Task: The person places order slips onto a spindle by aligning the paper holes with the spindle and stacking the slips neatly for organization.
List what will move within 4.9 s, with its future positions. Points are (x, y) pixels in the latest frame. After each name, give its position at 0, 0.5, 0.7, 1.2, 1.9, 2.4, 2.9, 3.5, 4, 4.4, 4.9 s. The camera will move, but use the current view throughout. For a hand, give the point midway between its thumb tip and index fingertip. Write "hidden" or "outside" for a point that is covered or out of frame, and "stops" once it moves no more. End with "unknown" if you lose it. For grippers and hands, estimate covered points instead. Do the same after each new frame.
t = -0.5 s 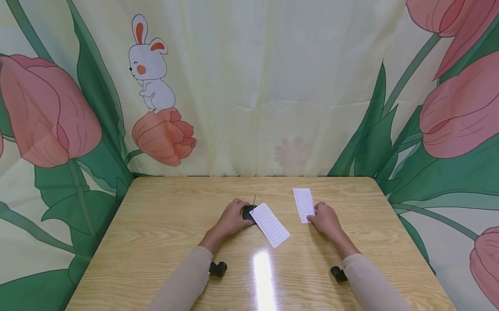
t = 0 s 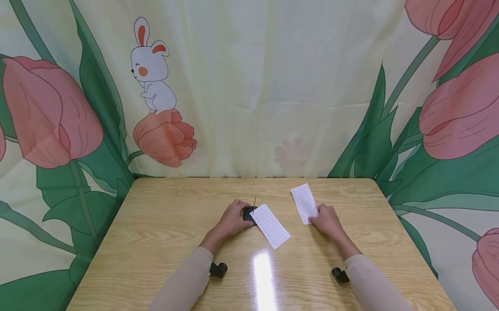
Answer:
white printed order slip: (305, 204) (307, 205) (309, 206) (316, 202) (319, 191) (312, 184) (303, 181) (290, 183) (284, 185) (280, 190) (279, 197)
left hand: (254, 216) (254, 216) (254, 216) (255, 215) (255, 214) (251, 200) (251, 186) (260, 176) (262, 178) (260, 181) (260, 189)
right hand: (316, 217) (319, 215) (323, 214) (329, 209) (333, 198) (329, 191) (321, 188) (308, 188) (300, 190) (295, 197) (294, 203)

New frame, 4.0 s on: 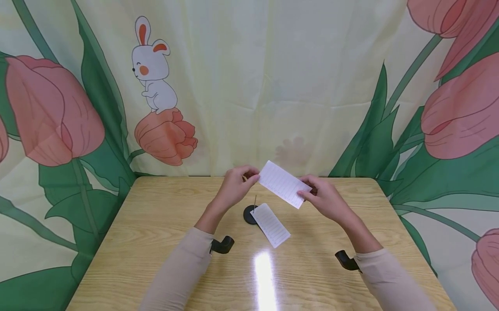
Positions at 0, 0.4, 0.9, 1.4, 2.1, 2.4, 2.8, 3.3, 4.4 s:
white printed order slip: (284, 184) (280, 189) (279, 196) (280, 198) (280, 201) (279, 201) (279, 202) (277, 204) (272, 218)
left hand: (263, 177) (260, 180) (260, 188) (261, 191) (260, 192) (259, 192) (260, 193) (260, 195) (257, 205)
right hand: (300, 189) (295, 196) (294, 202) (295, 204) (294, 206) (294, 206) (292, 208) (291, 211) (287, 224)

